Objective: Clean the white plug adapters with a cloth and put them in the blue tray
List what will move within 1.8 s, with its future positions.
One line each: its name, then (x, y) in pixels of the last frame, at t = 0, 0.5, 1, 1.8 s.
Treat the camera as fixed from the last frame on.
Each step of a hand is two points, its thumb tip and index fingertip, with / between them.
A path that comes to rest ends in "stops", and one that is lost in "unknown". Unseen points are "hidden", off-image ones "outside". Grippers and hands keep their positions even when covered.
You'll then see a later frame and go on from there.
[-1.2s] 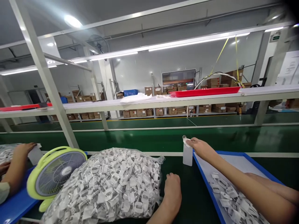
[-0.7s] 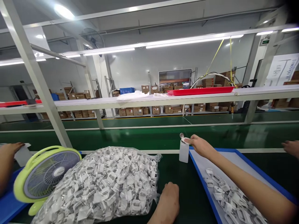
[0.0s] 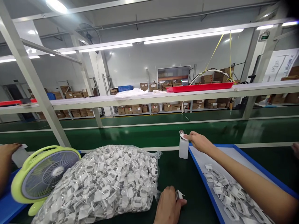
white cleaning cloth: (185, 137) (186, 137) (192, 165) (184, 205)
white plug adapter: (179, 195) (180, 197) (178, 199) (177, 202)
left hand: (179, 202)/(178, 198) (178, 204)/(182, 190) (177, 205)/(181, 193) (169, 203)/(179, 199)
right hand: (187, 142)/(186, 137) (185, 142)/(185, 137) (193, 163)/(190, 166) (192, 222)/(181, 200)

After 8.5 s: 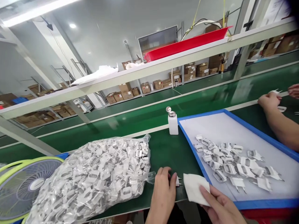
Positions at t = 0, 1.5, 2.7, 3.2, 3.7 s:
white cleaning cloth: hidden (177, 177) hidden hidden (190, 201)
white plug adapter: (176, 180) (174, 182) (180, 190) (181, 194) (177, 184)
left hand: (172, 177)/(173, 174) (167, 187)/(177, 178) (179, 198)/(182, 186) (186, 198)/(188, 197) (171, 194)/(174, 180)

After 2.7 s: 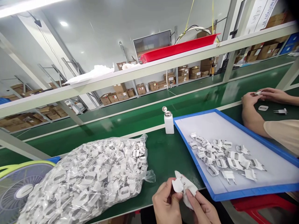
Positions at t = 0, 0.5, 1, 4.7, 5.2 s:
white cleaning cloth: hidden hidden (187, 194) hidden (208, 187)
white plug adapter: (178, 185) (178, 188) (174, 179) hidden hidden
white plug adapter: hidden hidden hidden (136, 152) (177, 172)
left hand: (176, 192)/(179, 181) (183, 191)/(185, 190) (169, 189)/(171, 175) (136, 164)/(146, 164) (172, 167)/(179, 171)

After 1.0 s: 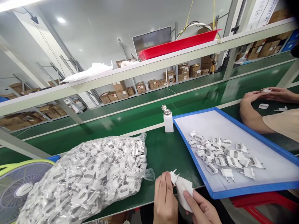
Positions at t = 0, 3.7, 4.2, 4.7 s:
white cleaning cloth: (185, 192) hidden (207, 185) (190, 182)
white plug adapter: hidden (135, 151) (175, 170) (173, 169)
left hand: (168, 188)/(170, 174) (135, 163)/(144, 163) (171, 166)/(178, 170) (173, 180)/(170, 162)

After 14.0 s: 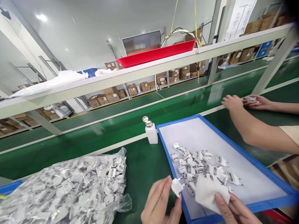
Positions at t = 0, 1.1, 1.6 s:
left hand: (171, 193)/(174, 180) (166, 195)/(170, 194) (187, 212)/(186, 207)

